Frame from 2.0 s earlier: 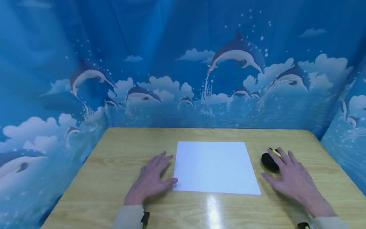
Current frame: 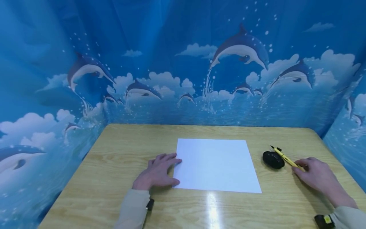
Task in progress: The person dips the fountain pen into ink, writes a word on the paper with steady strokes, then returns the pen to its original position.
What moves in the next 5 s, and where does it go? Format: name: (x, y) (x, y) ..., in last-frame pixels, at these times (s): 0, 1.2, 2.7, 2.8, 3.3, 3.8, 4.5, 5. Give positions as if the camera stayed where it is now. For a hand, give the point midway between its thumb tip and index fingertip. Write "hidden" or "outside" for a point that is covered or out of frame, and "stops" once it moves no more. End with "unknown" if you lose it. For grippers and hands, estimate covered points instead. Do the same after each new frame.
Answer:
yellow fountain pen: (288, 160) (298, 155) (293, 164) stops
right hand: (295, 166) (302, 157) (289, 161) (288, 162) (287, 163) (285, 161) (281, 162) (280, 162)

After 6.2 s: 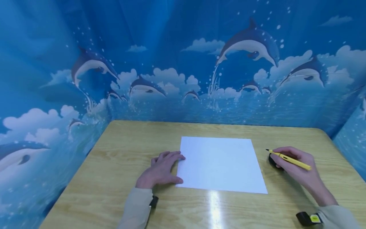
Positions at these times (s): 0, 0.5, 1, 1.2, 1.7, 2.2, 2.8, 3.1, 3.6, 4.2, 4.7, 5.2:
yellow fountain pen: (289, 160) (277, 160) (262, 160) (258, 159) (248, 155) (239, 152) (226, 150) (221, 149) (214, 149) (203, 147) (199, 148) (195, 148)
right hand: (273, 153) (261, 154) (248, 155) (244, 155) (235, 152) (227, 151) (215, 149) (211, 149) (204, 150) (193, 149) (189, 150) (186, 150)

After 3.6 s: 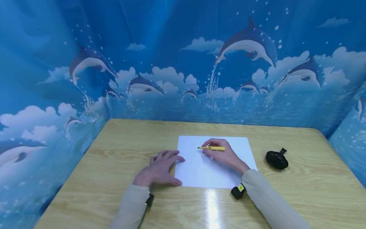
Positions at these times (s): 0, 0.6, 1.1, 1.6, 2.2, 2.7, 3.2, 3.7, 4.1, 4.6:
yellow fountain pen: (212, 148) (202, 146) (197, 147) (194, 147) (193, 148) (193, 147) (195, 147) (196, 147) (198, 147) (200, 147)
right hand: (202, 149) (192, 148) (188, 149) (184, 149) (184, 150) (184, 150) (186, 149) (188, 150) (189, 150) (191, 150)

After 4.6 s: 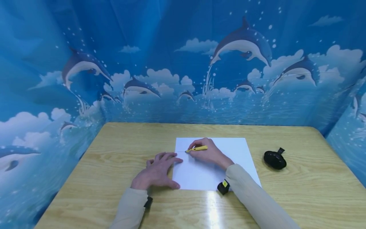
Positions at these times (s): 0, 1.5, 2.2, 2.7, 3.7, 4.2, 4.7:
yellow fountain pen: (197, 149) (208, 150) (213, 150) (218, 151) (225, 151) (229, 151) (233, 152)
right hand: (188, 152) (199, 151) (205, 152) (208, 152) (216, 153) (220, 153) (224, 153)

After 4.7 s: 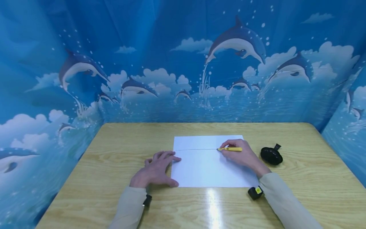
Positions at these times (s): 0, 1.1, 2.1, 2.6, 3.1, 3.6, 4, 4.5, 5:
yellow fountain pen: (230, 149) (236, 150) (243, 151) (245, 150) (248, 151) (239, 143) (229, 140) (221, 138) (217, 135)
right hand: (221, 150) (227, 150) (234, 151) (237, 151) (238, 150) (229, 143) (219, 140) (212, 138) (208, 136)

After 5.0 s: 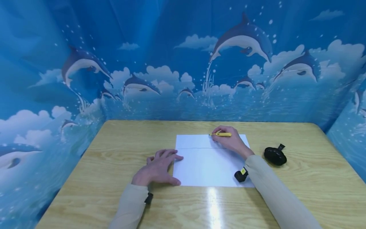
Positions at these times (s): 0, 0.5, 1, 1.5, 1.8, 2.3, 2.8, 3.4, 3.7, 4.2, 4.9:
yellow fountain pen: (220, 134) (221, 135) (221, 135) (221, 136) (221, 136) (221, 137) (221, 138) (221, 140) (221, 140) (222, 142) (221, 145)
right hand: (211, 135) (212, 135) (212, 136) (212, 137) (212, 137) (212, 139) (212, 140) (212, 142) (212, 144) (212, 145) (211, 149)

